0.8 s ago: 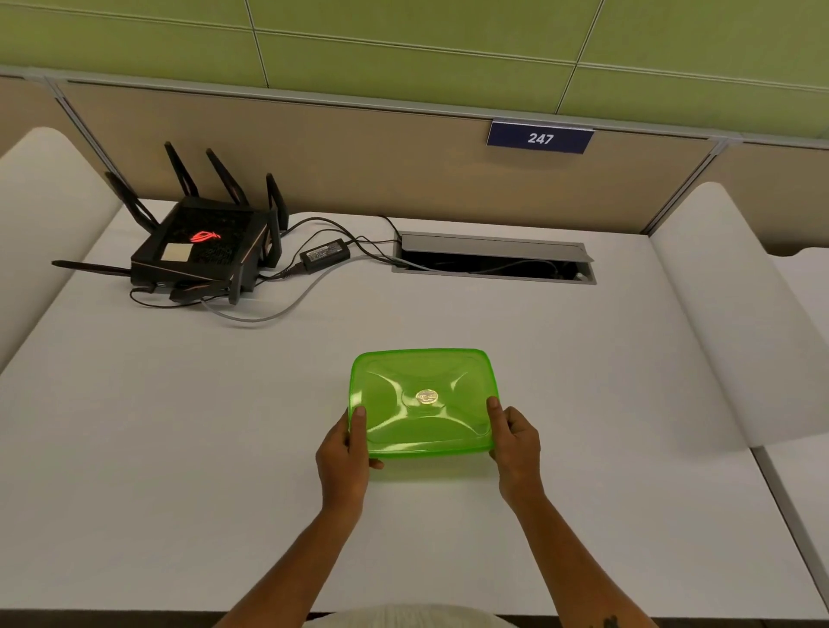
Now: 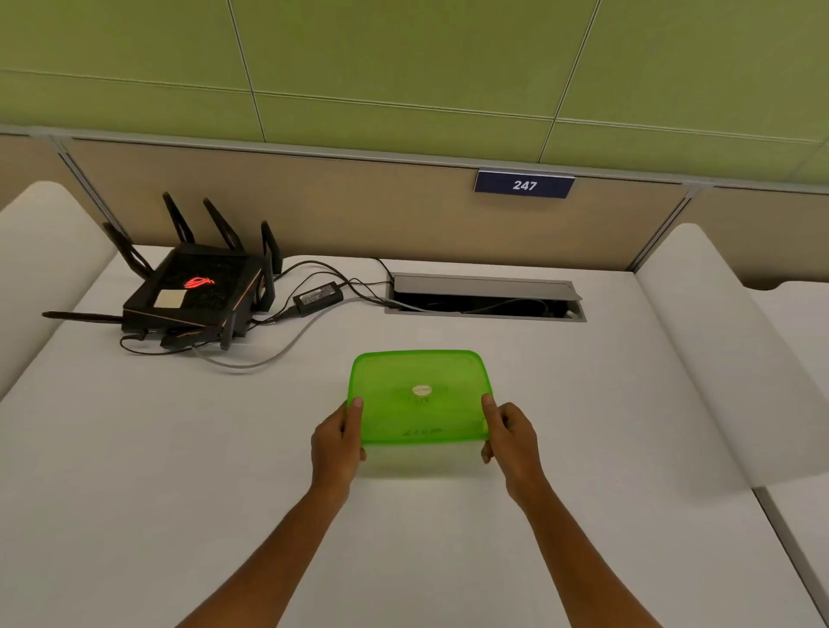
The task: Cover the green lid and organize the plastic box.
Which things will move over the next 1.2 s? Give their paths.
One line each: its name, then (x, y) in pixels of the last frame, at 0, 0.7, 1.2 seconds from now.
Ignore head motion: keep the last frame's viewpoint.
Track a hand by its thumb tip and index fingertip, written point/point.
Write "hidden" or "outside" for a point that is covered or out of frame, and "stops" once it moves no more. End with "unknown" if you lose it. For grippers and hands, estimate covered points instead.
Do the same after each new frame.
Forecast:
plastic box with green lid: (421, 400) (419, 334) (420, 333)
left hand: (356, 402)/(368, 423) (364, 335)/(370, 347) (367, 335)/(365, 352)
right hand: (486, 398)/(499, 430) (475, 348)/(477, 367) (484, 343)/(483, 370)

